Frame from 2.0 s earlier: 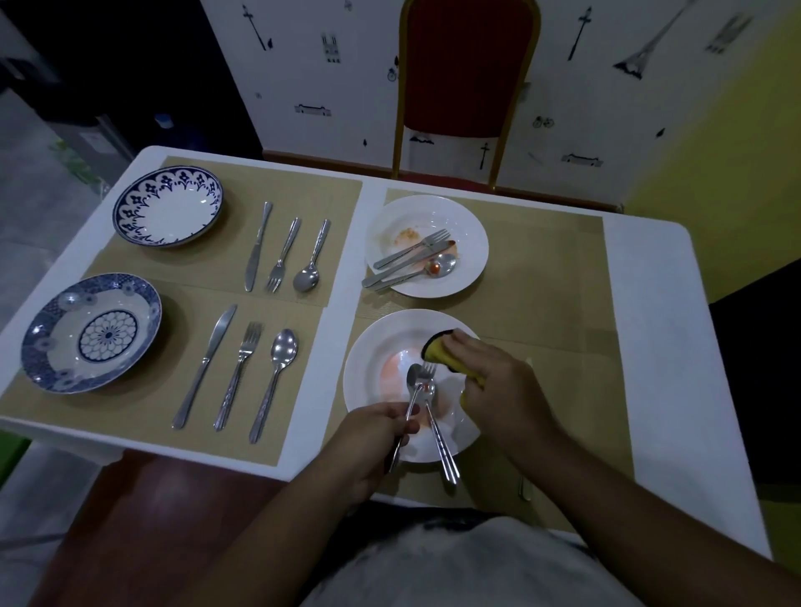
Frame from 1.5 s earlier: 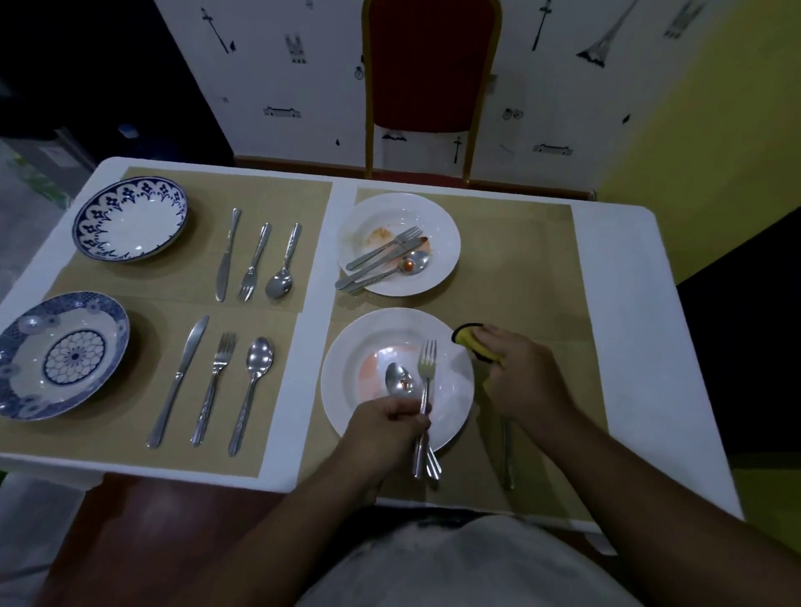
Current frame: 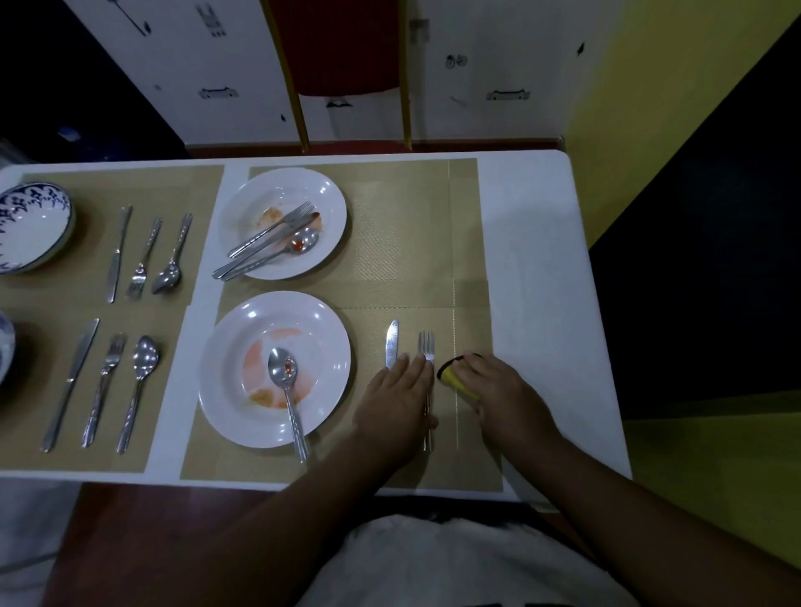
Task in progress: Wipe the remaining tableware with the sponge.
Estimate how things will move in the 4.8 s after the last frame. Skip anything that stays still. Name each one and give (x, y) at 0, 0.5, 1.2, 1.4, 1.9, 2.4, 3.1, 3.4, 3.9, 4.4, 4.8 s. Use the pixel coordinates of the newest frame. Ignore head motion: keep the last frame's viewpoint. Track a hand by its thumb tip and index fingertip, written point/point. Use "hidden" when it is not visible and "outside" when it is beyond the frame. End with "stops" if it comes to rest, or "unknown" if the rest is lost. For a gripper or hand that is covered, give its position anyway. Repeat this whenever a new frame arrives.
yellow sponge cloth with black edge: (456, 378) (382, 345) (278, 367) (250, 380) (262, 366) (219, 373) (258, 335) (222, 386) (272, 353) (213, 389) (285, 343)
silver spoon: (289, 400) (289, 400) (256, 396) (243, 401) (236, 407) (218, 405) (214, 397) (223, 404) (233, 402) (229, 420) (246, 393)
left hand: (438, 415)/(431, 355) (328, 408)/(317, 386) (252, 413)/(269, 401) (233, 414)/(253, 403) (221, 425)/(241, 412) (208, 411)/(225, 407) (203, 424)/(223, 403) (214, 422)/(232, 407) (216, 428)/(236, 408) (231, 418)/(240, 412) (243, 401)/(252, 389)
right hand: (484, 404)/(454, 363) (413, 366)/(385, 326) (302, 384)/(268, 355) (291, 403)/(248, 379) (274, 371)/(266, 348) (249, 400)/(215, 375) (272, 355)/(251, 317) (245, 409)/(217, 388) (288, 364)/(264, 339) (243, 406)/(219, 391) (325, 367)/(282, 340)

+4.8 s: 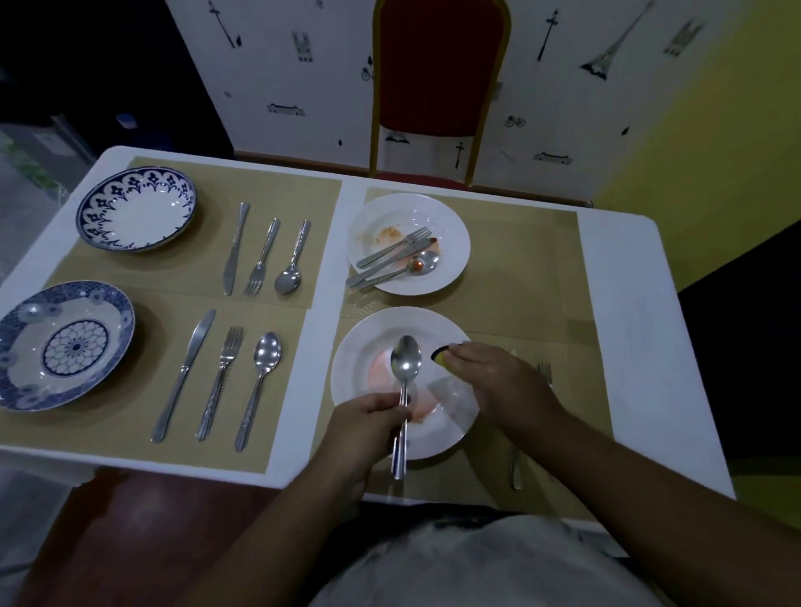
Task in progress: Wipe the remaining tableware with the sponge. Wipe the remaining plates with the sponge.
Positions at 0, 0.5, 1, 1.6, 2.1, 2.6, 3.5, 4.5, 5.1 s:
yellow sponge cloth with black edge: (442, 357) (585, 396) (627, 402) (617, 410) (524, 375) (432, 389) (406, 409) (420, 359) (431, 381)
silver spoon: (403, 400) (546, 421) (589, 419) (583, 396) stops
white plate: (404, 382) (404, 382) (404, 382) (404, 382) (404, 382) (410, 385) (441, 378) (472, 372) (438, 345)
left hand: (406, 409)/(411, 397) (547, 430)/(555, 429) (590, 429)/(596, 429) (597, 445)/(588, 382) (505, 407)/(485, 350) (351, 382)/(342, 355) (363, 364)/(378, 350) (385, 350)/(403, 339) (362, 339)/(375, 326)
right hand: (478, 385)/(445, 354) (613, 430)/(586, 388) (654, 431)/(629, 388) (648, 440)/(621, 393) (545, 397)/(523, 354) (435, 399)/(427, 380) (422, 424)/(392, 409) (434, 407)/(413, 366) (433, 400)/(420, 377)

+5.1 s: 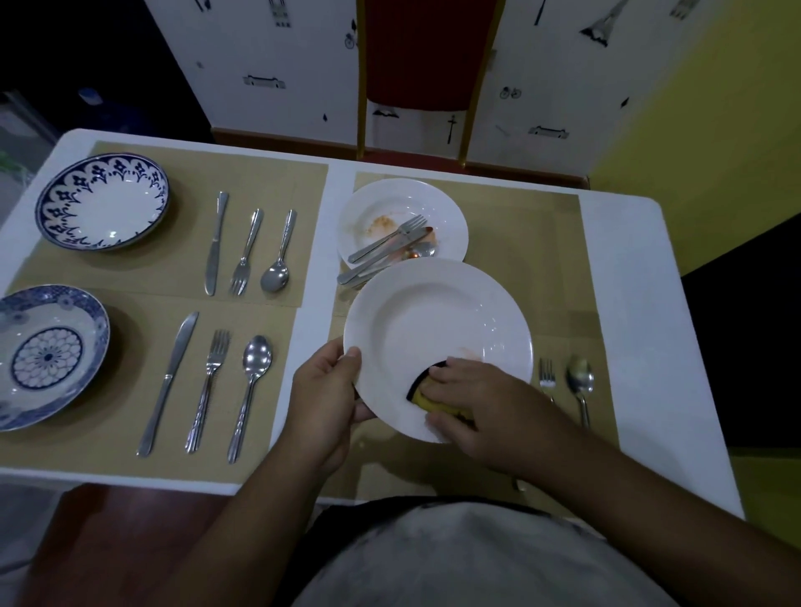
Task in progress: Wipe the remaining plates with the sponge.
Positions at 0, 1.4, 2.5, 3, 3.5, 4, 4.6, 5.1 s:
yellow sponge cloth with black edge: (432, 393) (460, 332) (419, 333) (417, 365) (459, 398) (443, 386) (420, 357) (423, 327)
white plate: (437, 349) (469, 376) (488, 384) (472, 376) (453, 363) (454, 346) (479, 376) (487, 372)
left hand: (356, 349)/(369, 333) (393, 360)/(411, 346) (400, 367)/(418, 347) (388, 355)/(408, 341) (378, 354)/(398, 342) (379, 343)/(397, 331) (394, 361)/(412, 345) (403, 360)/(421, 344)
right hand: (434, 414)/(419, 388) (460, 331)/(455, 332) (419, 335)/(412, 320) (427, 379)/(414, 371) (465, 397)/(454, 389) (442, 384)/(433, 371) (422, 364)/(414, 358) (417, 325)/(411, 313)

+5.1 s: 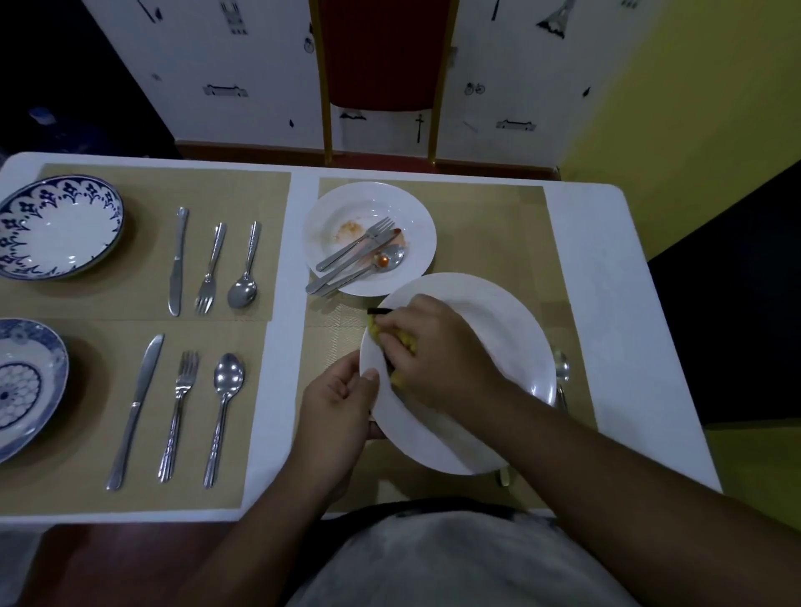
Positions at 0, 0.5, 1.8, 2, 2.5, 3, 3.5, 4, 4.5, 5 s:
yellow sponge cloth with black edge: (389, 333) (389, 344) (380, 406) (391, 414) (380, 420) (377, 397) (402, 380) (438, 331) (398, 265) (403, 250)
white plate: (457, 373) (450, 380) (413, 375) (402, 391) (393, 399) stops
left hand: (371, 369)/(389, 350) (370, 388)/(380, 350) (338, 387)/(346, 365) (335, 394)/(342, 374) (317, 402)/(326, 370) (331, 421)/(321, 361) (360, 414)/(348, 358) (425, 385)/(403, 334) (340, 263)/(337, 268) (347, 260)/(345, 268)
right hand: (383, 332)/(377, 320) (392, 343)/(378, 329) (378, 418)/(363, 401) (406, 432)/(376, 405) (388, 434)/(366, 404) (374, 433)/(364, 378) (393, 395)/(390, 363) (438, 344)/(430, 308) (397, 265)/(393, 242) (399, 234)/(405, 222)

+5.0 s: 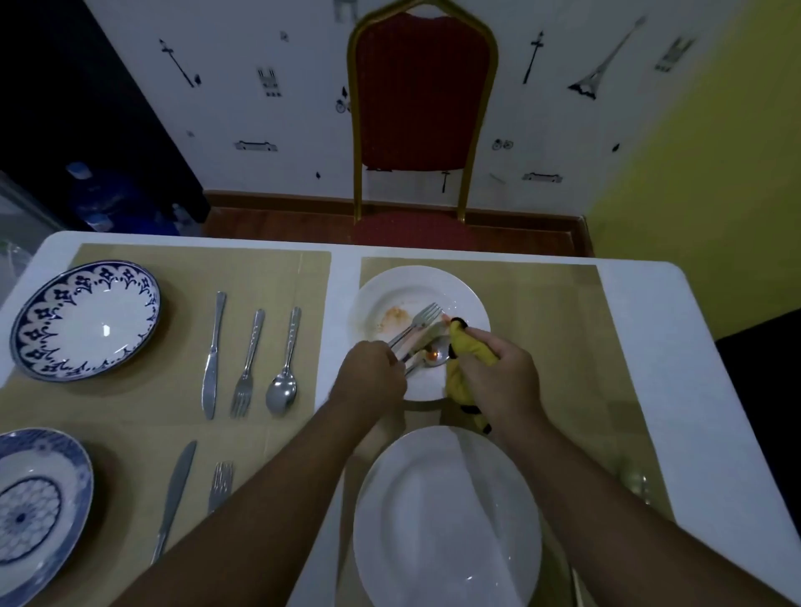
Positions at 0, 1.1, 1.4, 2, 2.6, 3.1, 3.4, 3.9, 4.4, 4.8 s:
yellow sponge cloth with black edge: (466, 360) (428, 363) (465, 315) (509, 352) (618, 396) (590, 387) (582, 382) (577, 387) (495, 360) (444, 347)
silver table knife: (414, 347) (419, 380) (429, 380) (461, 437) (573, 425) (547, 381) (542, 368) (543, 352) stops
left hand: (398, 362)/(395, 369) (419, 389)/(433, 395) (413, 411)/(430, 415) (464, 437)/(474, 446) (566, 403)/(562, 394) (546, 363)/(546, 362) (542, 367)/(534, 350) (557, 403)/(541, 359) (438, 397)/(423, 370) (400, 341)/(392, 328)
right hand: (462, 344)/(466, 327) (452, 382)/(423, 352) (480, 330)/(458, 300) (518, 367)/(502, 333) (627, 408)/(612, 372) (599, 400)/(584, 367) (588, 397)/(578, 360) (587, 401)/(577, 366) (508, 378)/(488, 339) (452, 360)/(441, 327)

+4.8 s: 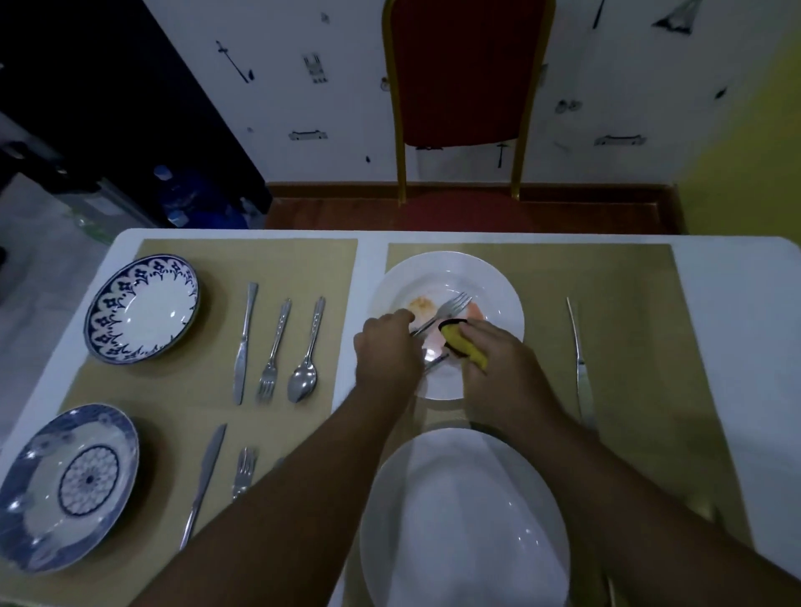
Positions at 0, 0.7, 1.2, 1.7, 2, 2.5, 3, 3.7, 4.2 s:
yellow sponge cloth with black edge: (462, 343) (451, 311) (425, 333) (595, 366) (673, 416) (700, 412) (673, 409) (586, 376) (484, 364)
silver fork: (432, 320) (411, 352) (420, 367) (535, 378) (611, 432) (631, 389) (630, 372) stops
left hand: (419, 335)/(413, 320) (396, 371)/(414, 365) (413, 380)/(427, 385) (529, 383)/(542, 392) (613, 424)/(612, 413) (635, 385)/(636, 378) (641, 429)/(629, 376) (509, 397)/(497, 377) (414, 358)/(412, 365)
right hand: (471, 358)/(459, 321) (467, 333)/(452, 293) (471, 359)/(436, 330) (601, 390)/(596, 335) (680, 444)/(672, 387) (715, 436)/(695, 389) (686, 443)/(670, 388) (603, 405)/(589, 351) (497, 382)/(487, 338)

